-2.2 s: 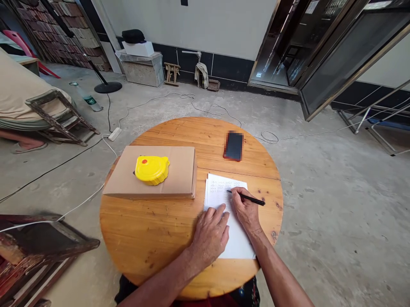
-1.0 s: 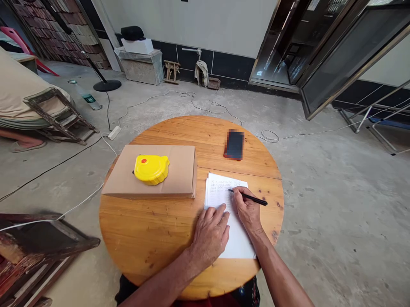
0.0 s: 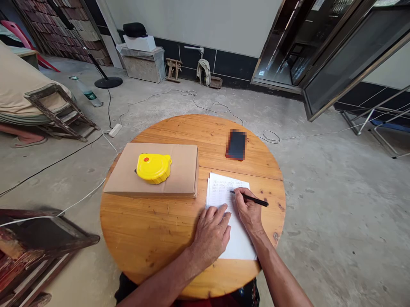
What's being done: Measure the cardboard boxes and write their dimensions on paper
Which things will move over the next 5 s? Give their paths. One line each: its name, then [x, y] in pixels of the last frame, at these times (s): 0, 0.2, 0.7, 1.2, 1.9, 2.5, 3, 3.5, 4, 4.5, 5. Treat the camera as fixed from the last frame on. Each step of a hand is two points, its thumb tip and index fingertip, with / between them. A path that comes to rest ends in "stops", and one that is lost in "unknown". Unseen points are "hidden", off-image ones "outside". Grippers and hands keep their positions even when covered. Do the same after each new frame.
black pen: [250, 198] [250, 198] [252, 198] [251, 198] [257, 198] [252, 197] [252, 198] [255, 197] [236, 205] [235, 199] [235, 199]
left hand: [227, 226]/[231, 215] [227, 226]/[231, 215] [227, 226]/[231, 215] [227, 226]/[232, 215] [227, 226]/[231, 216] [227, 226]/[231, 215] [227, 226]/[232, 215] [227, 226]/[231, 216] [228, 228]/[232, 215] [213, 259]/[218, 238] [225, 254]/[225, 227]
right hand: [237, 191]/[234, 194] [237, 191]/[234, 194] [239, 191]/[236, 193] [238, 191]/[235, 193] [244, 190]/[240, 193] [239, 191]/[236, 193] [240, 191]/[237, 194] [244, 189]/[240, 185] [241, 197]/[230, 186] [240, 221]/[237, 206] [238, 206]/[237, 194]

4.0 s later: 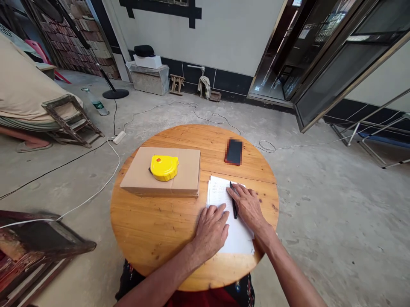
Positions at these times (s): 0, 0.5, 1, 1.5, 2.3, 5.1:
black pen: [233, 200] [231, 191] stops
brown cardboard box: [163, 171] [163, 171] [163, 171] [163, 171] [163, 174] [167, 212]
left hand: [226, 225]/[230, 214] [213, 254]/[218, 234] [224, 249]/[224, 225] [208, 251]/[211, 227] [130, 180]/[133, 168] [124, 186]/[120, 191]
right hand: [238, 197]/[228, 188] [238, 218]/[234, 206] [235, 205]/[234, 195] [230, 202]/[231, 193] [157, 188]/[167, 163] unknown

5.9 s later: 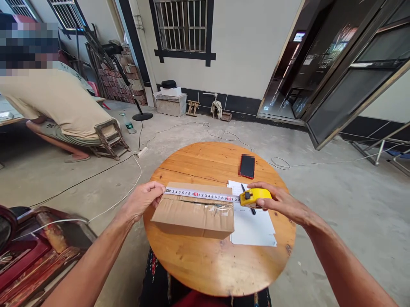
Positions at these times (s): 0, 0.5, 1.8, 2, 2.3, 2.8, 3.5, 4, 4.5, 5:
yellow tape measure: [256, 198] [250, 201] [261, 217] [273, 256] [266, 271] [237, 262] [236, 276] [219, 277] [209, 283] [223, 293]
brown cardboard box: [194, 210] [194, 210] [193, 209] [195, 211] [193, 196] [194, 193] [196, 208] [193, 200] stops
left hand: [168, 189]/[164, 194] [168, 188]/[166, 191] [163, 219]/[167, 179] [167, 225]/[171, 183] [178, 210]/[166, 181] [180, 208]/[167, 181] [168, 197]/[163, 181] [164, 214]/[159, 199] [164, 224]/[164, 204] [151, 227]/[146, 210]
right hand: [255, 201]/[247, 193] [258, 214]/[236, 197] [267, 215]/[250, 207] [278, 240]/[256, 231] [268, 243]/[249, 240] [240, 237]/[231, 241] [242, 258]/[228, 246] [227, 253]/[219, 251] [216, 255]/[214, 256] [228, 285]/[219, 263]

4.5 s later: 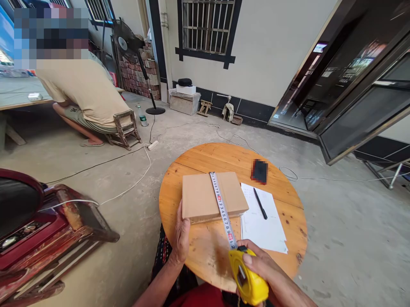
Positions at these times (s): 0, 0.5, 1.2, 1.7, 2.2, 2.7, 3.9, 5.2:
black pen: [260, 203] [260, 203] [260, 203] [260, 203] [260, 203] [263, 199] [321, 249] [282, 208]
yellow tape measure: [247, 275] [260, 285] [260, 272] [226, 205] [206, 176] stops
brown cardboard box: [213, 197] [213, 198] [213, 198] [213, 198] [213, 197] [199, 179] stops
white paper sheets: [261, 217] [261, 217] [261, 217] [261, 217] [261, 217] [261, 217] [257, 229] [253, 225]
left hand: [186, 217]/[183, 198] [174, 217]/[168, 201] [181, 216]/[178, 211] [183, 224]/[178, 206] [194, 220]/[184, 204] unknown
right hand: [242, 252]/[234, 253] [257, 282]/[240, 261] [259, 296]/[244, 237] [227, 219]/[219, 194] [244, 201]/[244, 192] [254, 203]/[250, 200] [318, 248]/[308, 243] [269, 202]/[266, 208]

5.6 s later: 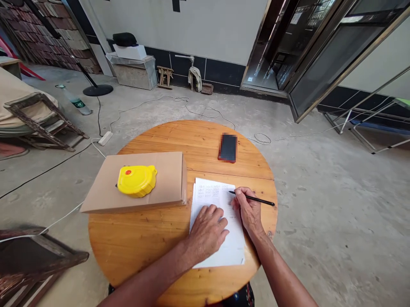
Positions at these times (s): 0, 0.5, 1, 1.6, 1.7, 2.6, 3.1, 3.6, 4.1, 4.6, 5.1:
black pen: [252, 198] [243, 199] stops
left hand: [229, 234]/[225, 229] [226, 230]/[229, 216] [227, 229]/[230, 215] [226, 225]/[228, 214] stops
right hand: [237, 190]/[235, 195] [230, 192]/[228, 197] stops

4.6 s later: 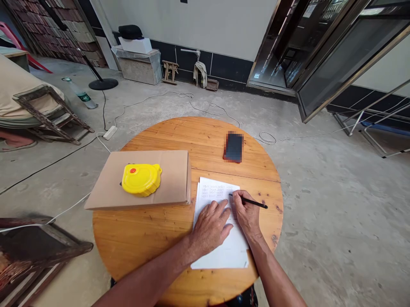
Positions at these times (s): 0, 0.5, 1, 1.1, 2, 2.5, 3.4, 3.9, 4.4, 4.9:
black pen: [249, 200] [248, 200] [253, 200] [253, 200] [260, 200] [256, 201] [252, 199] [261, 199] [244, 214] [232, 233]
left hand: [230, 226]/[231, 213] [230, 225]/[231, 212] [231, 226]/[231, 212] [230, 226]/[231, 212] [230, 226]/[232, 212] [230, 225]/[232, 213] [231, 226]/[232, 212] [230, 226]/[232, 213] [228, 235]/[231, 218] [197, 270]/[211, 246]
right hand: [235, 193]/[233, 197] [236, 193]/[233, 198] [238, 192]/[235, 197] [238, 193]/[235, 197] [244, 193]/[241, 200] [241, 193]/[237, 198] [239, 193]/[237, 198] [247, 192]/[243, 198] [240, 200]/[234, 186] [247, 214]/[235, 202]

